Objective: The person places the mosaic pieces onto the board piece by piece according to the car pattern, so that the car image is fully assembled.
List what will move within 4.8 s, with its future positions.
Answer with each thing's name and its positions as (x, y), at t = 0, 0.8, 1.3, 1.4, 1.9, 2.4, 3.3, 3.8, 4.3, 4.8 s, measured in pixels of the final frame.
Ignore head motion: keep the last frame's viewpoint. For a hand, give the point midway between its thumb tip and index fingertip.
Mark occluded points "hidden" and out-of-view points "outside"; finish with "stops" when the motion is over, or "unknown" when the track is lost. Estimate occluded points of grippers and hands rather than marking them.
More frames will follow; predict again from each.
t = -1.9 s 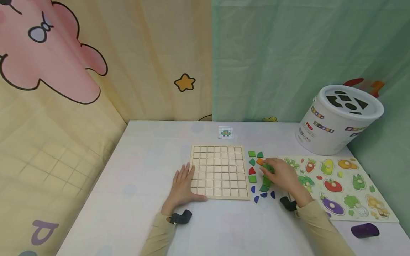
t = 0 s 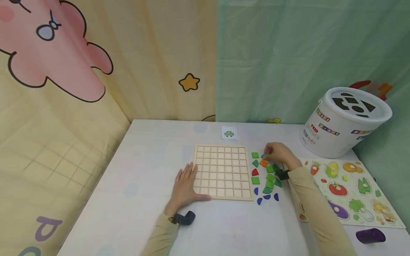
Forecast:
dark green quarter-circle tile: (264, 155) (264, 152) (236, 154) (232, 155) (219, 159) (213, 160) stops
right hand: (264, 157) (264, 151) (237, 155) (233, 155) (219, 158) (213, 160) (213, 160) (213, 160) (218, 162) (241, 165)

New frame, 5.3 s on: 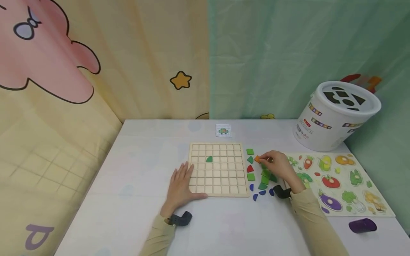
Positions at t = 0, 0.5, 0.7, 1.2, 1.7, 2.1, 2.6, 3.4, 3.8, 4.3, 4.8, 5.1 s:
light green square tile: (250, 151) (250, 151) (250, 151) (250, 152) (252, 153) (252, 154) (244, 151) (217, 158) stops
right hand: (260, 161) (254, 152) (253, 152) (251, 153) (253, 155) (254, 154) (243, 151) (217, 157) (216, 158) (216, 159) (220, 162) (237, 160)

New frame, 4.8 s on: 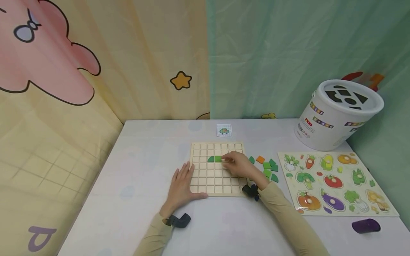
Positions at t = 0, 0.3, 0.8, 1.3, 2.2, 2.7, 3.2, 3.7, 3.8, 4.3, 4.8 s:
dark green quarter-circle tile: (252, 160) (252, 160) (252, 160) (252, 160) (250, 158) (252, 157) (252, 157) (241, 153) (237, 154) (225, 158) (224, 158)
right hand: (221, 162) (238, 160) (263, 156) (255, 161) (251, 160) (250, 158) (251, 159) (240, 156) (236, 157) (224, 158) (224, 159)

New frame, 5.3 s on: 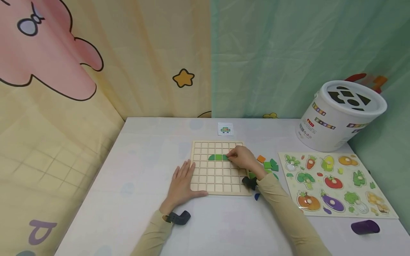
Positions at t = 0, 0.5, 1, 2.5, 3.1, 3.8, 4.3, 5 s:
dark green quarter-circle tile: hidden hidden (273, 161) (270, 157) (267, 155) (267, 156) (235, 159) (206, 162)
right hand: (226, 158) (245, 158) (273, 160) (269, 159) (267, 158) (266, 156) (235, 160) (204, 164)

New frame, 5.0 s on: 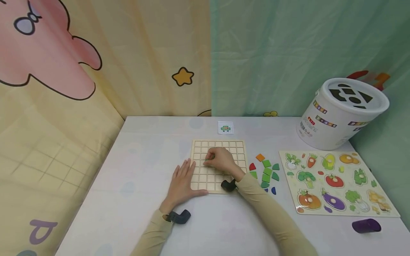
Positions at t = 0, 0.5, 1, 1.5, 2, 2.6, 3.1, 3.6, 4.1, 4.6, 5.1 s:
light green square tile: (254, 174) (254, 174) (254, 174) (254, 174) (254, 174) (254, 174) (253, 175) (254, 175) (253, 167) (225, 160) (213, 161)
right hand: (204, 163) (202, 163) (203, 162) (207, 162) (241, 162) (254, 175) (254, 177) (255, 176) (253, 169) (226, 161) (213, 161)

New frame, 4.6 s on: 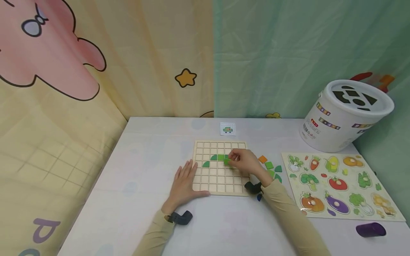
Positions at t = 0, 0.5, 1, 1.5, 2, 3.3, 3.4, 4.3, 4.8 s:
light green square tile: (227, 161) (215, 162) stops
orange square tile: (263, 159) (263, 159) (263, 159) (263, 159) (263, 159) (263, 159) (262, 159) (260, 159) (253, 156)
right hand: (228, 162) (215, 162) (213, 163) (214, 164) (217, 166) (261, 159) (261, 159) (261, 160) (250, 158)

